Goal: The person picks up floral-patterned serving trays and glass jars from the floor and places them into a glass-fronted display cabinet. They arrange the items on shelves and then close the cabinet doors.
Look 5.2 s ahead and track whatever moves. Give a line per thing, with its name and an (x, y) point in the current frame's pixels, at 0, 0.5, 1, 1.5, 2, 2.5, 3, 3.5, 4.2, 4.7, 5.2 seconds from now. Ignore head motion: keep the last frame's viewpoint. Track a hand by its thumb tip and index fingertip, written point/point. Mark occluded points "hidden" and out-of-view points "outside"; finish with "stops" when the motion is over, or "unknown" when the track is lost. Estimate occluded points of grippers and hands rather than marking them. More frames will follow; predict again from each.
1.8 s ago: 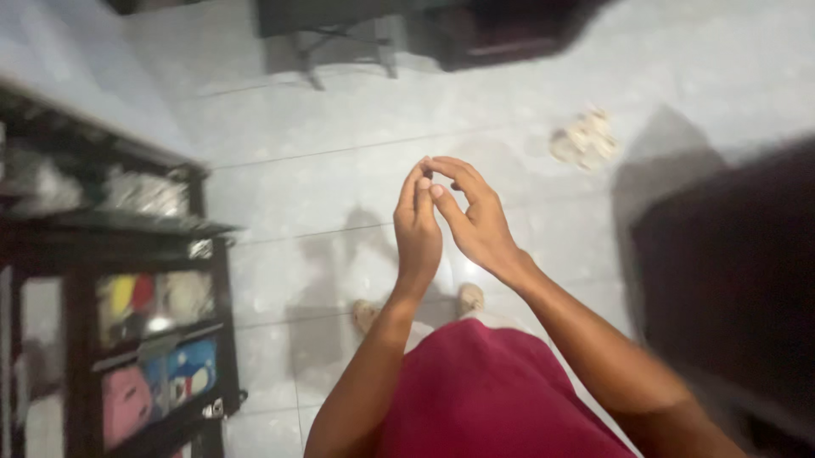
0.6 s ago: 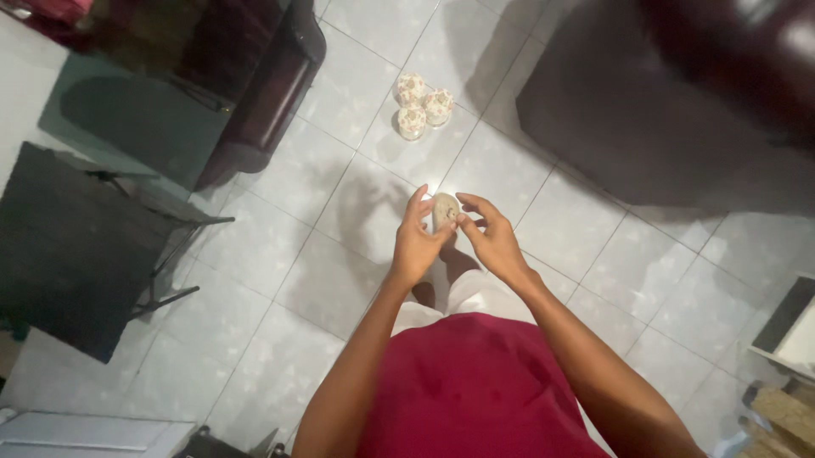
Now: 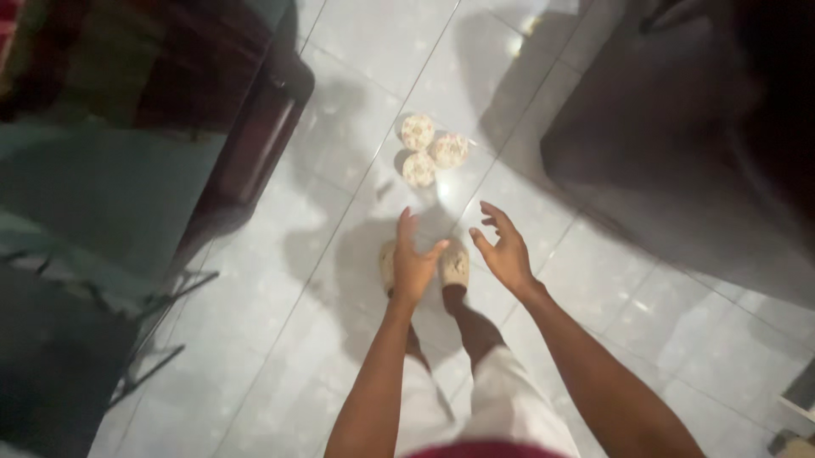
tall glass jar with floral lid: (419, 169) (419, 169) (430, 193) (429, 205) (422, 211) (402, 302) (355, 410) outside outside outside outside
medium glass jar with floral lid: (448, 151) (448, 151) (472, 168) (472, 178) (487, 192) (487, 272) (431, 378) outside outside outside outside
left hand: (447, 244)/(406, 209) (425, 213)/(388, 185) (442, 206)/(412, 174) (443, 217)/(413, 184) (433, 218)/(408, 187) (425, 333)/(375, 287) (384, 445)/(322, 434) outside outside outside outside
right hand: (472, 233)/(483, 204) (466, 203)/(494, 183) (455, 183)/(475, 166) (450, 192)/(462, 179) (466, 206)/(480, 196) (467, 300)/(481, 276) (425, 419)/(425, 377) outside outside outside outside

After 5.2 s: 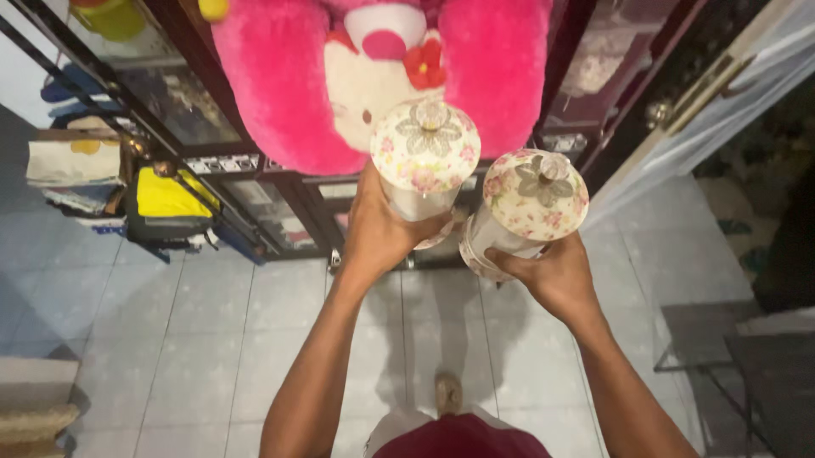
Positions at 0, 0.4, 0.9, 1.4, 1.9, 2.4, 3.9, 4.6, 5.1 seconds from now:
tall glass jar with floral lid: (423, 178) (389, 16) outside outside outside outside outside outside outside
medium glass jar with floral lid: (522, 219) (509, 111) (498, 28) outside outside outside outside outside outside
left hand: (449, 218)/(397, 148) (434, 95)/(382, 36) outside outside outside outside outside outside outside
right hand: (492, 256)/(517, 205) (477, 149)/(519, 90) (461, 68)/(516, 8) (491, 22)/outside (509, 11)/outside (510, 5)/outside outside outside outside

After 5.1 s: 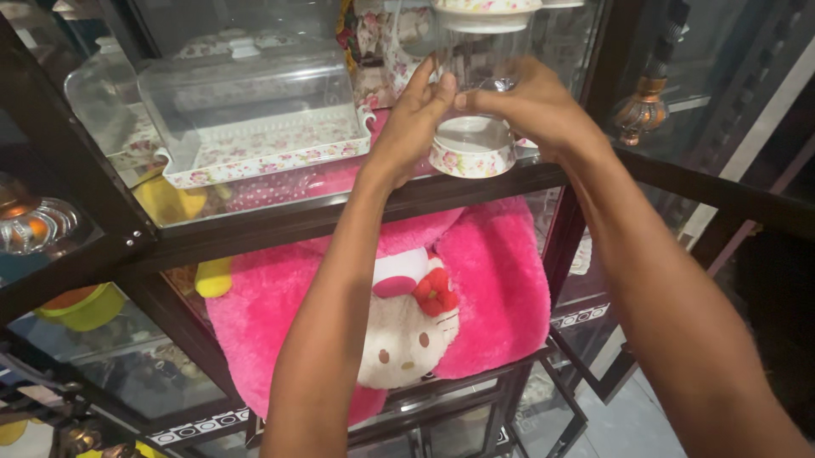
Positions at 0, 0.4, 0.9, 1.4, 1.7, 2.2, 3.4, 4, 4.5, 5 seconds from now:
medium glass jar with floral lid: (479, 83) (467, 88) (462, 85) (460, 99) (458, 102) (458, 102) (438, 153) hidden hidden hidden
left hand: (450, 74)/(433, 55) (474, 91)/(442, 60) (469, 85)/(437, 59) (469, 89)/(429, 60) (465, 90)/(421, 61) (460, 93)/(417, 76) (493, 324)/(489, 291) outside unknown
right hand: (465, 103)/(489, 85) (454, 104)/(482, 86) (450, 104)/(480, 79) (479, 135)/(522, 80) (484, 172)/(493, 154) (479, 169)/(486, 149) (502, 322)/(504, 294) outside unknown

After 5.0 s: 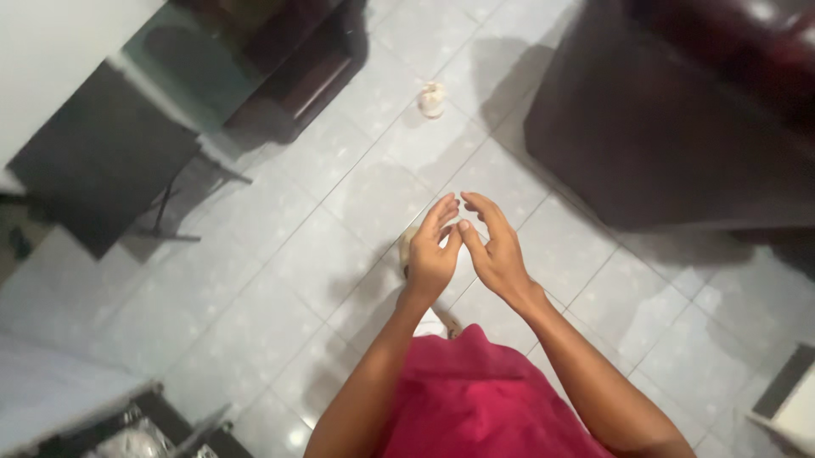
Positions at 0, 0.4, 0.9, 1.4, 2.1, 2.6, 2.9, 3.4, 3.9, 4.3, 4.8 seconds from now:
short glass jar with floral lid: (432, 100) (432, 100) (432, 100) (432, 100) (453, 121) (447, 125) (442, 135) (435, 144) (388, 162) (342, 218) (325, 321)
left hand: (461, 224)/(450, 194) (440, 153)/(431, 126) (446, 120)/(430, 96) (440, 148)/(418, 123) (450, 138)/(442, 112) (449, 140)/(442, 116) (443, 160)/(435, 129) (443, 169)/(422, 134) (404, 180)/(366, 153) (370, 223)/(322, 221) (354, 312)/(309, 336)
right hand: (461, 223)/(464, 194) (440, 148)/(446, 120) (445, 108)/(451, 84) (451, 141)/(460, 113) (449, 141)/(465, 117) (444, 144)/(457, 122) (441, 158)/(453, 132) (444, 167)/(448, 130) (407, 180)/(390, 138) (371, 222)/(335, 192) (355, 310)/(306, 304)

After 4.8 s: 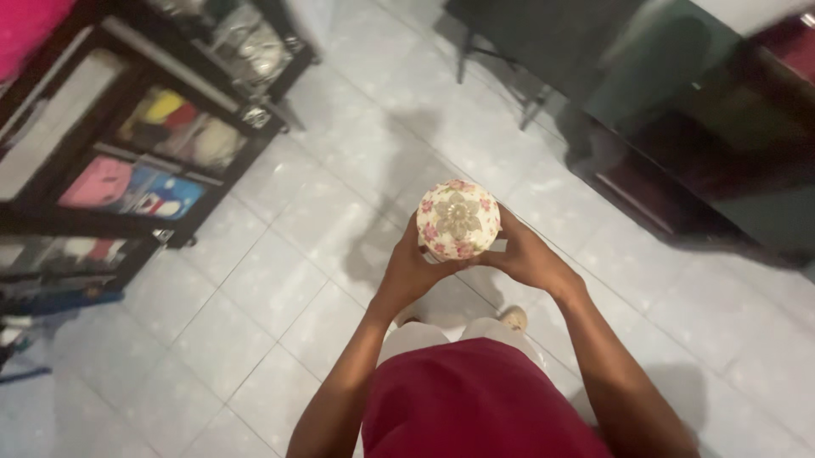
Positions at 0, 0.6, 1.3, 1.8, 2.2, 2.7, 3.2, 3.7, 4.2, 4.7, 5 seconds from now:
short glass jar with floral lid: (458, 224) (184, 238) outside outside hidden hidden hidden hidden outside outside outside
left hand: (472, 262)/(437, 201) (265, 259)/(207, 220) outside outside unknown
right hand: (469, 260)/(476, 197) (266, 248)/(248, 188) outside outside unknown

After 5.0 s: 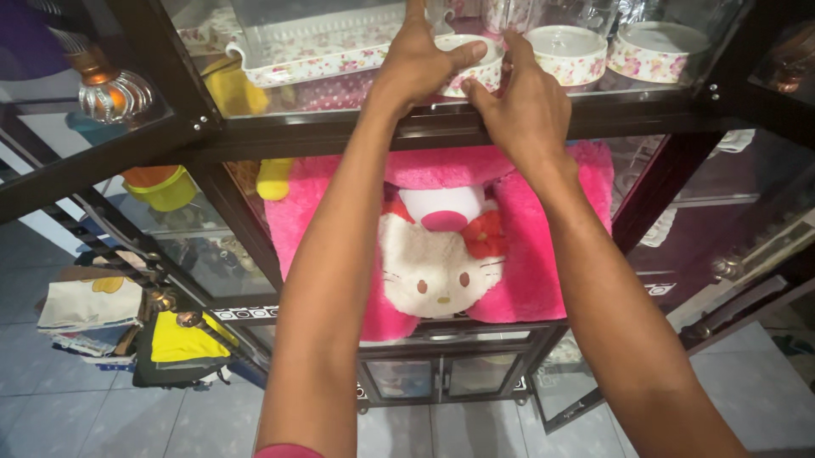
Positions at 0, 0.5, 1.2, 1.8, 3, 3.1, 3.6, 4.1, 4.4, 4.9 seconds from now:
short glass jar with floral lid: (466, 41) (466, 39) (463, 66) stops
dark-framed glass cabinet door: (83, 87) (83, 87) (83, 87) (83, 87) outside outside (112, 109) (280, 5) outside outside
left hand: (477, 53)/outside (481, 47)/outside (444, 116)/(410, 64) (265, 216)/(229, 188) outside outside (157, 238)/(52, 174) (431, 9)/outside outside outside
right hand: (467, 85)/(511, 32) (476, 83)/(503, 79) (456, 134)/(468, 110) (281, 228)/(282, 201) (25, 261)/outside (26, 258)/outside (243, 31)/(217, 39) outside outside outside

